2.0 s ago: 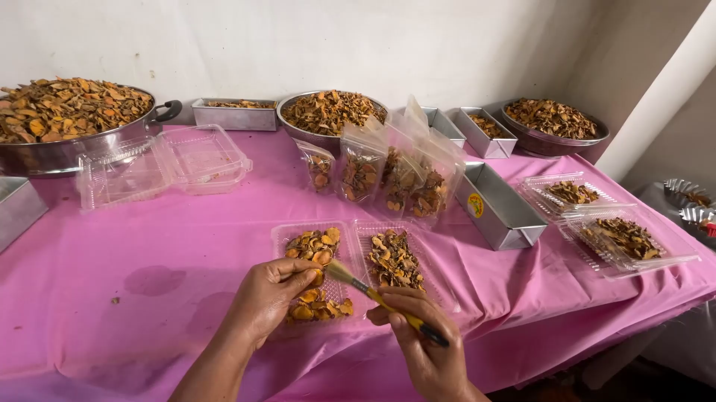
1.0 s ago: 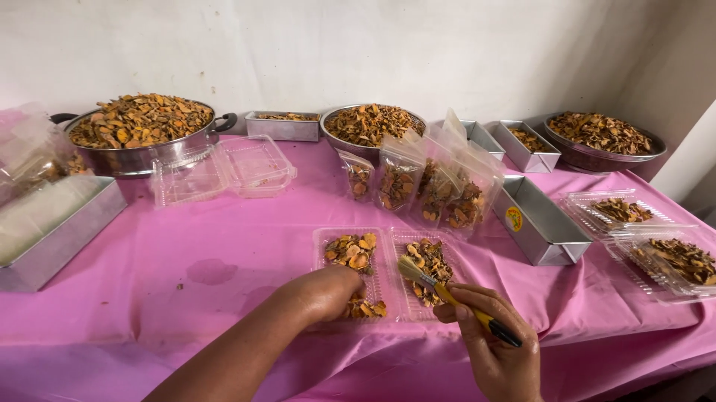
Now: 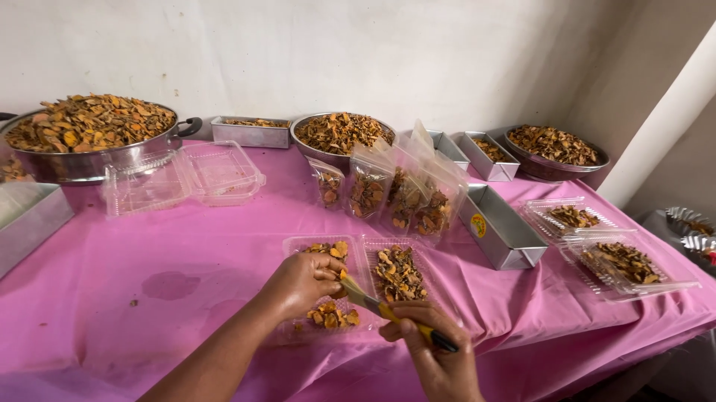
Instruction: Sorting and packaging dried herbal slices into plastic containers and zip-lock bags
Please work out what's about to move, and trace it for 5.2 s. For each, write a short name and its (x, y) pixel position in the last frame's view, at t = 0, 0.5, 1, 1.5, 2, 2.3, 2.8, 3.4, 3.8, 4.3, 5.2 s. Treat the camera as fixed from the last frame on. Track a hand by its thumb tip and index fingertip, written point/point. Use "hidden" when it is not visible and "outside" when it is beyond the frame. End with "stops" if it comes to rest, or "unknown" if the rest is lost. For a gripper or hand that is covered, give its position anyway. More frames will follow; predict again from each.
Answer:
yellow-handled paintbrush: (394, 313) (413, 315) (434, 306) (443, 306) (434, 306) (388, 325) (409, 303) (439, 297) (445, 299) (447, 300) (420, 299)
left hand: (339, 290)/(346, 272) (339, 288)/(342, 272) (329, 252)/(333, 244) (323, 321)/(348, 316) (336, 299)/(338, 297) (337, 284)/(339, 285) (344, 292)/(347, 292) (307, 262)/(335, 253) (352, 312)/(356, 316) (341, 305)/(340, 311) (342, 287)/(348, 283)
right hand: (405, 324)/(390, 317) (427, 312)/(406, 307) (444, 304)/(429, 298) (452, 305)/(437, 298) (441, 309)/(427, 303) (401, 318)/(384, 316) (426, 304)/(413, 296) (449, 298)/(436, 292) (454, 297)/(439, 291) (457, 298)/(442, 293) (433, 297)/(420, 291)

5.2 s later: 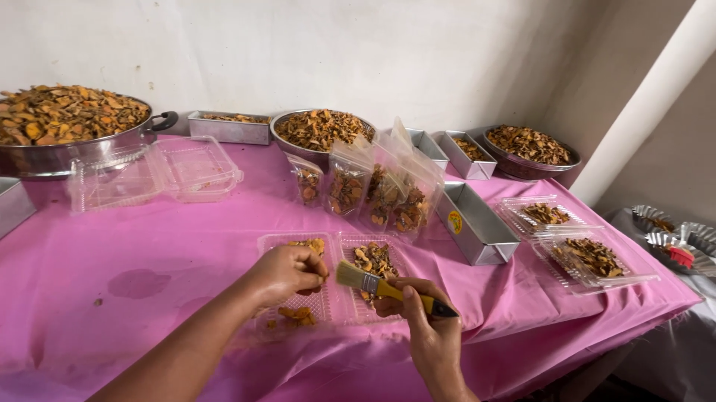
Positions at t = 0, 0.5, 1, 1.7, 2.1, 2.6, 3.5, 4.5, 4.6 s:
yellow-handled paintbrush: (394, 293) (407, 289) (414, 289) (410, 293) (396, 291) (398, 293) (407, 293) (372, 304) (366, 315)
left hand: (319, 283)/(325, 278) (307, 246)/(310, 235) (298, 317)/(316, 319) (309, 302)/(307, 295) (322, 290)/(319, 283) (313, 252)/(306, 249) (287, 309)/(294, 320) (310, 286)/(319, 281) (310, 286)/(317, 281)
right hand: (407, 290)/(395, 285) (417, 287)/(405, 284) (425, 285)/(413, 284) (420, 289)/(407, 287) (408, 292)/(397, 282) (408, 290)/(396, 286) (416, 290)/(402, 289) (378, 310)/(368, 296) (373, 313)/(363, 307)

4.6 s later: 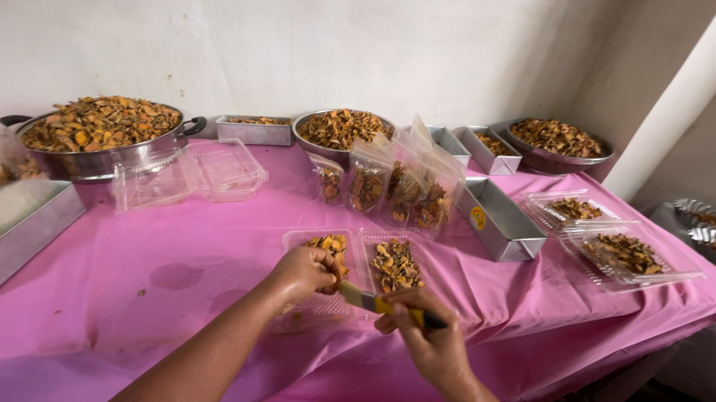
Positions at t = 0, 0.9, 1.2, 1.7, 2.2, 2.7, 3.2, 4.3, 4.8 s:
yellow-handled paintbrush: (388, 307) (430, 285) (428, 284) (430, 285) (430, 285) (424, 284) (426, 284) (424, 281) (447, 268)
left hand: (334, 280)/(340, 275) (325, 291)/(346, 295) (325, 310)/(338, 317) (332, 312)/(352, 307) (336, 312)/(341, 320) (344, 246)/(348, 244) (314, 267)/(325, 271) (337, 269)/(346, 254) (314, 224)/(317, 208)
right hand: (396, 305)/(385, 299) (437, 284)/(425, 278) (433, 285)/(422, 277) (436, 282)/(426, 279) (436, 282)/(424, 280) (428, 286)/(419, 279) (430, 287)/(419, 279) (427, 281)/(419, 273) (446, 275)/(439, 265)

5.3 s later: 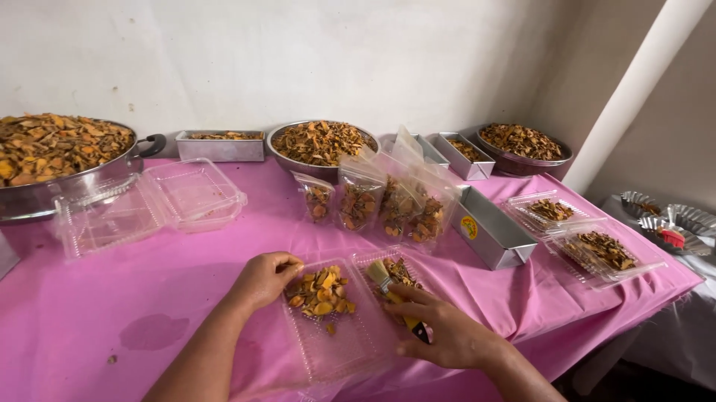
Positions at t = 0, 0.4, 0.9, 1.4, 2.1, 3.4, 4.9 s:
left hand: (302, 268)/(303, 267) (302, 264)/(302, 264) (292, 256)/(294, 259) (289, 254)/(292, 257) (278, 255)/(286, 254) (278, 256)/(284, 253) outside
right hand: (395, 353)/(385, 306) (435, 314)/(421, 263) (477, 247)/(482, 237) (476, 248)/(475, 235) (478, 250)/(477, 250) (472, 240)/(467, 207) (465, 242)/(468, 219)

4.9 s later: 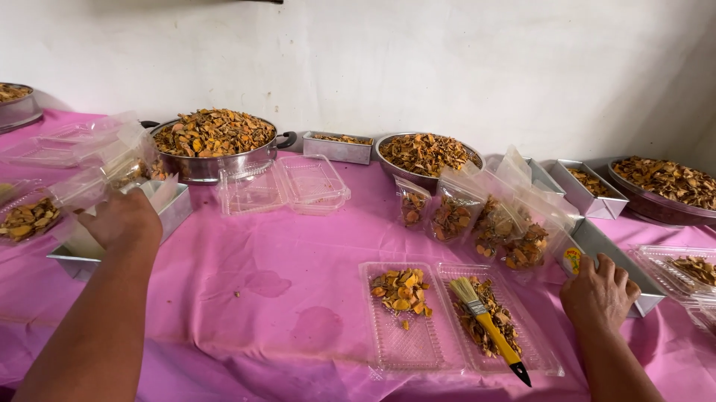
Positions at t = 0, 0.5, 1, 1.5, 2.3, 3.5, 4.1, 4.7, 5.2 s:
stack of empty clear zip-lock bags: (121, 214) (139, 193) (366, 164) (581, 262) (605, 263) stops
single clear zip-lock bag: hidden hidden hidden hidden hidden (403, 248) (412, 250) (458, 242) (461, 254)
left hand: (142, 226)/(133, 203) (115, 208)/(111, 187) (330, 172)/(324, 159) (504, 280)/(501, 262) (387, 251)/(390, 245) (380, 242)/(393, 202) (406, 260)/(403, 210) (449, 288)/(459, 192) (446, 294)/(467, 208)
right hand: (575, 283)/(583, 258) (577, 279)/(584, 259) (603, 267)/(615, 245) (569, 288)/(567, 285) (606, 260)/(616, 264) (453, 259)/(453, 259) (450, 264)/(450, 260) (467, 238)/(464, 233) (471, 257)/(480, 263)

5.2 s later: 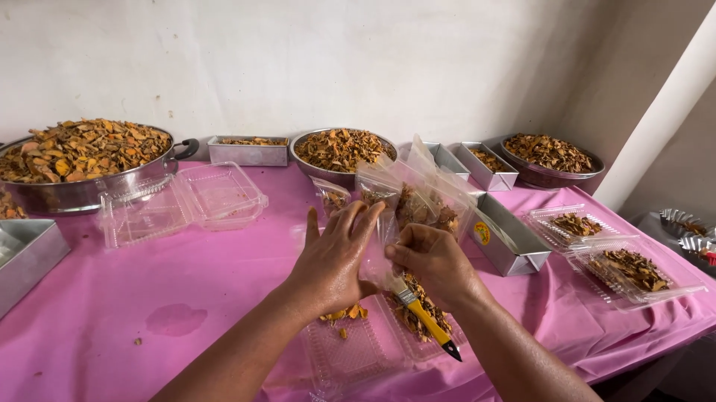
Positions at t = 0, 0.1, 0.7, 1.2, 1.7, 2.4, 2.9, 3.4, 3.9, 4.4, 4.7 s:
single clear zip-lock bag: (379, 248) (380, 250) (411, 253) (394, 267) (395, 271) (387, 250) (354, 231) (371, 252) (400, 299) (388, 304) (371, 310)
left hand: (371, 290)/(379, 201) (381, 302)/(391, 203) (406, 324)/(412, 191) (392, 329)/(396, 211) (379, 311)/(407, 215) (383, 288)/(377, 296) (391, 288)/(382, 270) (374, 286)/(364, 280) (361, 340)/(367, 238) (346, 373)/(355, 247) (304, 352)/(328, 260)
right hand: (389, 249)/(398, 253) (391, 248)/(397, 252) (432, 243)/(421, 244) (398, 265)/(393, 260) (388, 270)/(380, 268) (387, 276)/(384, 288) (379, 270)/(375, 250) (395, 274)/(381, 233) (428, 259)/(398, 270) (391, 285)/(385, 281) (396, 278)/(381, 281)

